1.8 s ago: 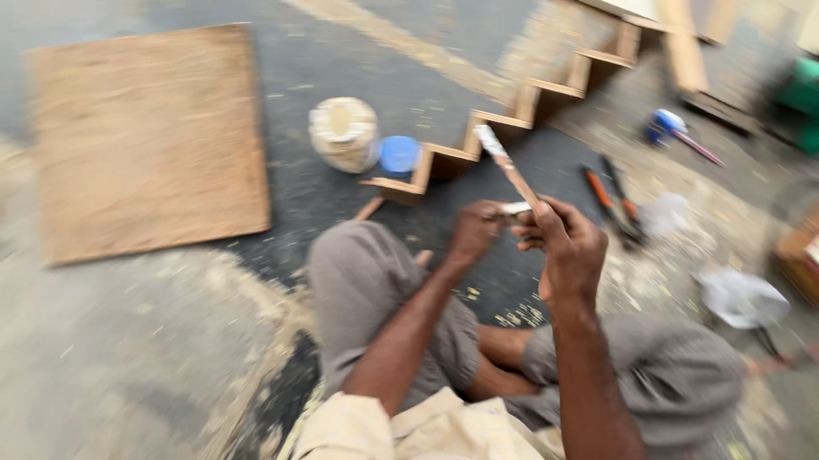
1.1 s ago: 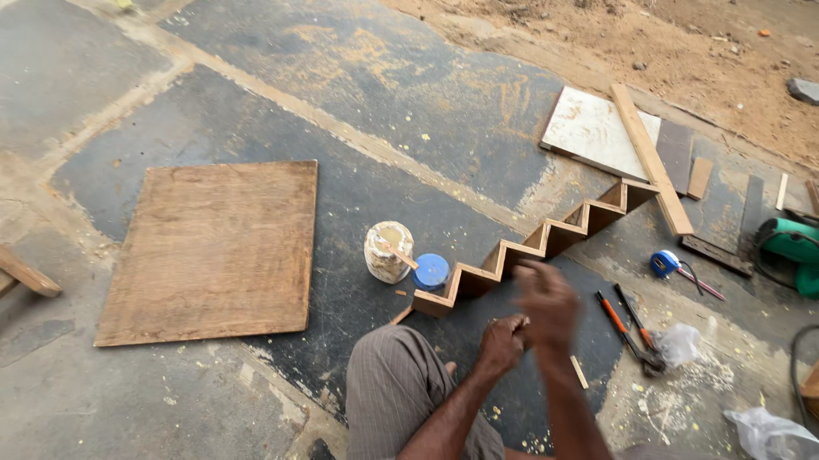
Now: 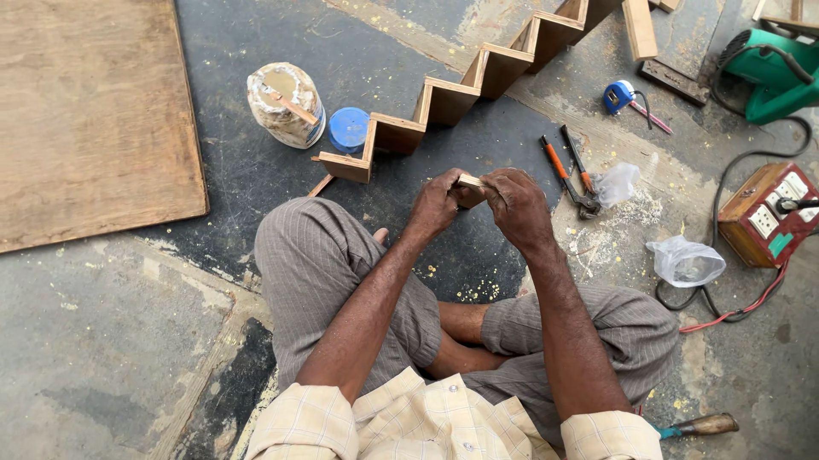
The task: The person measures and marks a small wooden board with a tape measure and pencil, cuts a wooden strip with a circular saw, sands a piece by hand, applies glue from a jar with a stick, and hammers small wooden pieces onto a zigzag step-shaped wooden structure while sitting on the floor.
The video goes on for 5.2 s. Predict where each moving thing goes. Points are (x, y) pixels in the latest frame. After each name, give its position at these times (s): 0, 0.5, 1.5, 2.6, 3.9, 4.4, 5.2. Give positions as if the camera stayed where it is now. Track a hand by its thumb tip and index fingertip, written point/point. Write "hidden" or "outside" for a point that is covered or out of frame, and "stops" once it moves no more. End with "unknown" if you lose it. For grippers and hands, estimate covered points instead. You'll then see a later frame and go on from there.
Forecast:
thin pale wooden strip: (471, 181) (472, 179) (478, 186) (478, 188) (477, 201) (472, 191) (472, 187)
left hand: (465, 187)/(469, 178) (469, 185)/(466, 167) (467, 189)/(467, 179) (463, 186)/(459, 177) (457, 202)/(468, 194) (447, 205)/(470, 159) (457, 180)/(459, 168)
right hand: (483, 190)/(484, 178) (482, 192)/(485, 179) (500, 192)/(503, 187) (492, 193)/(489, 197) (471, 199)/(468, 207) (628, 204)/(624, 192) (590, 186)/(593, 183)

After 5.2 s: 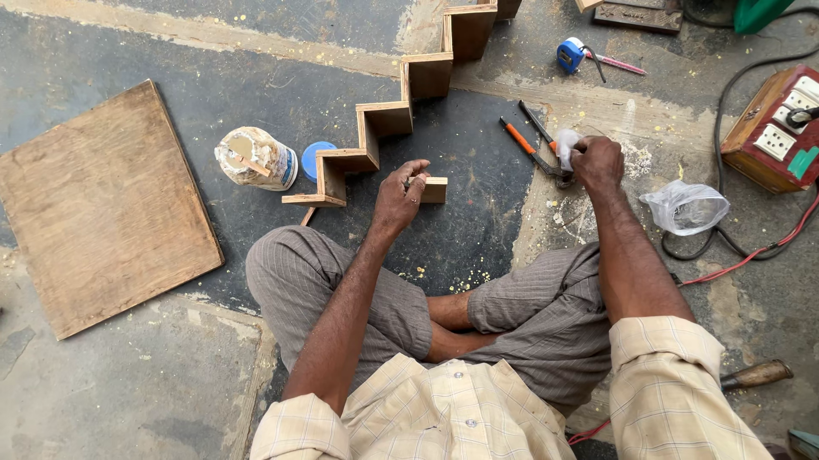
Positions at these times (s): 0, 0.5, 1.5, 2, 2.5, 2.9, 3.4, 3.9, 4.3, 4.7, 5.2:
small wooden board: (433, 190) (433, 193) (435, 195) (438, 192) (431, 193) (383, 177) (367, 163) stops
thin pale wooden strip: (433, 180) (434, 184) (436, 186) (439, 180) (431, 186) (378, 172) (362, 154) stops
orange-handled pincers: (537, 144) (537, 144) (537, 144) (537, 144) (537, 144) (537, 144) (537, 144) (537, 144) (530, 143) (509, 212) (481, 238)
left hand: (423, 176)/(425, 162) (417, 179)/(421, 166) (417, 182)/(425, 167) (429, 170)/(430, 160) (420, 196)/(411, 155) (381, 177)/(362, 158) (384, 184)/(369, 174) (449, 225)/(450, 223) (420, 215)/(424, 216) (476, 230)/(474, 226) (428, 200)/(432, 198)
right hand: (567, 143)/(571, 139) (566, 152)/(565, 140) (584, 144)/(586, 137) (590, 140)/(591, 135) (545, 173)/(548, 170) (504, 181)/(508, 184) (495, 193)/(495, 192) (471, 212)/(462, 220) (544, 167)/(553, 150) (505, 207)/(509, 187) (488, 272)/(478, 238)

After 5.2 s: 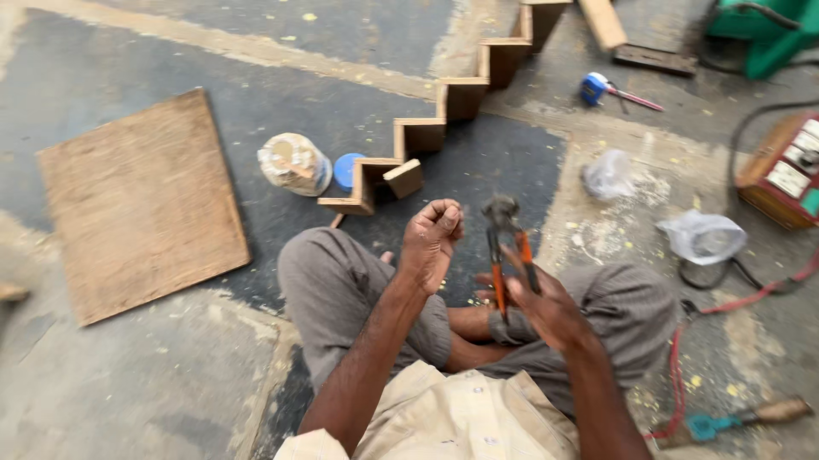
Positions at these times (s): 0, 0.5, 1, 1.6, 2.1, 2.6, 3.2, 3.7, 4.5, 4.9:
small wooden board: (403, 179) (403, 179) (403, 179) (403, 179) (403, 179) (459, 210) (480, 219) (480, 223) (474, 244) (477, 236)
thin pale wooden strip: (401, 169) (401, 169) (401, 169) (401, 169) (401, 169) (457, 207) (481, 214) (481, 218) (475, 237) (483, 231)
orange-handled pincers: (508, 252) (496, 280) (489, 254) (516, 224) (558, 198) stops
left hand: (458, 213)/(461, 212) (467, 227)/(477, 229) (464, 216)/(470, 214) (435, 228)/(448, 224) (412, 232)/(415, 231) (440, 201)/(437, 196) (472, 216)/(473, 209) (472, 221)/(473, 216) (455, 233)/(450, 229) (459, 226)/(457, 224)
right hand: (512, 286)/(501, 255) (518, 312)/(493, 277) (486, 269)/(467, 282) (505, 251)/(514, 261) (447, 192)/(461, 157) (475, 209)/(471, 197) (480, 220)/(478, 208) (478, 224)/(476, 213) (634, 337)/(636, 333) (550, 415)/(549, 410)

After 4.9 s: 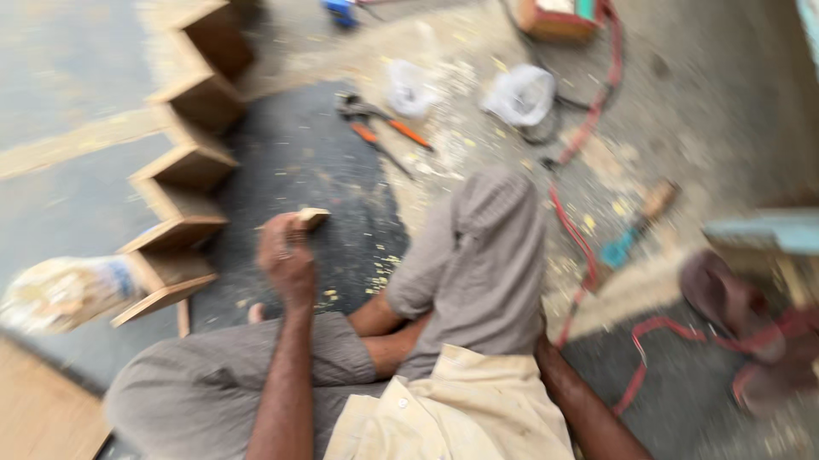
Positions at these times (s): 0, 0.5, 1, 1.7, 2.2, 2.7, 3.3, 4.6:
small wooden board: (311, 220) (298, 194) (299, 183) (317, 228) (307, 237) (317, 230) (294, 211) hidden
thin pale wooden strip: (308, 213) (293, 197) (301, 208) (312, 222) (291, 233) (308, 223) (288, 210) hidden
wooden-handled hammer: hidden hidden hidden (596, 454) outside (623, 410) (366, 233) (373, 221)
left hand: (295, 218)/(293, 216) (311, 188)/(309, 179) (312, 180)/(308, 166) (296, 224)/(293, 226) (273, 229)/(266, 226) (289, 223)/(291, 217) (312, 202)/(305, 196) (315, 200)/(310, 193)
right hand: (502, 312)/(500, 308) (565, 151)/(569, 136) (467, 121)/(471, 97) outside (523, 451)/(529, 458) (615, 386)/(646, 375) (367, 227)/(353, 194) (368, 224)/(352, 192)

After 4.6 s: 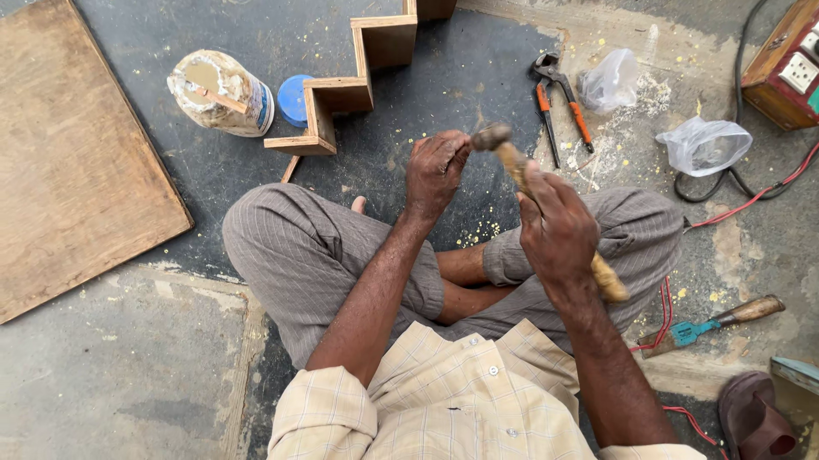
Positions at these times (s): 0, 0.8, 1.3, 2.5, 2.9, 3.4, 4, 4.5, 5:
wooden-handled hammer: (537, 198) (509, 248) (509, 248) (509, 248) (509, 248) (500, 225) (540, 186) (549, 192) (549, 191)
left hand: (472, 149)/(469, 141) (457, 146)/(459, 131) (449, 147)/(448, 135) (444, 136)/(438, 134) (459, 149)/(463, 134) (455, 152)/(464, 143) (466, 154)/(466, 143) stops
right hand: (519, 197)/(531, 162) (481, 164)/(485, 134) (470, 152)/(471, 137) (475, 150)/(477, 131) (472, 152)/(475, 139) (495, 193)/(516, 162) (527, 188)/(538, 162) (532, 195)/(544, 167) (530, 196)/(544, 167)

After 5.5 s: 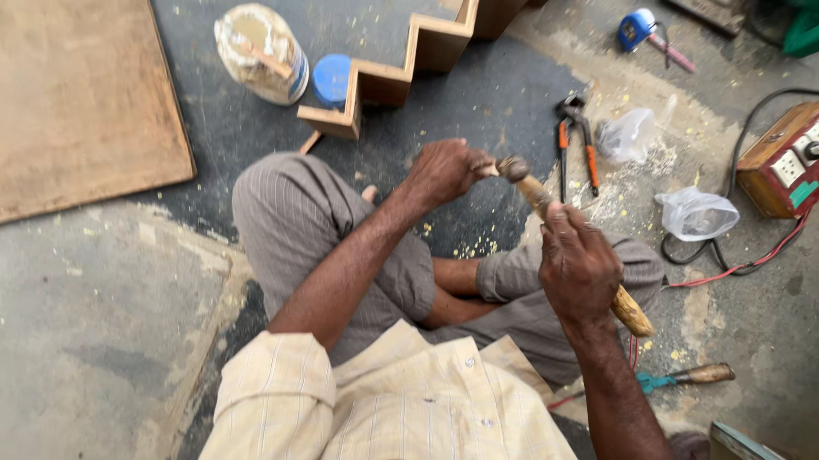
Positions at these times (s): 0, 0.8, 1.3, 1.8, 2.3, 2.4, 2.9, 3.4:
wooden-handled hammer: (563, 230) (570, 237) (583, 241) (570, 236) (574, 218) (562, 220) stops
right hand: (542, 229)/(552, 204) (541, 231)/(527, 215) (547, 232)/(535, 211) (545, 228)/(550, 200) (557, 214)/(567, 187) (550, 213)/(558, 190) (545, 221)/(555, 197) (544, 220)/(553, 198)

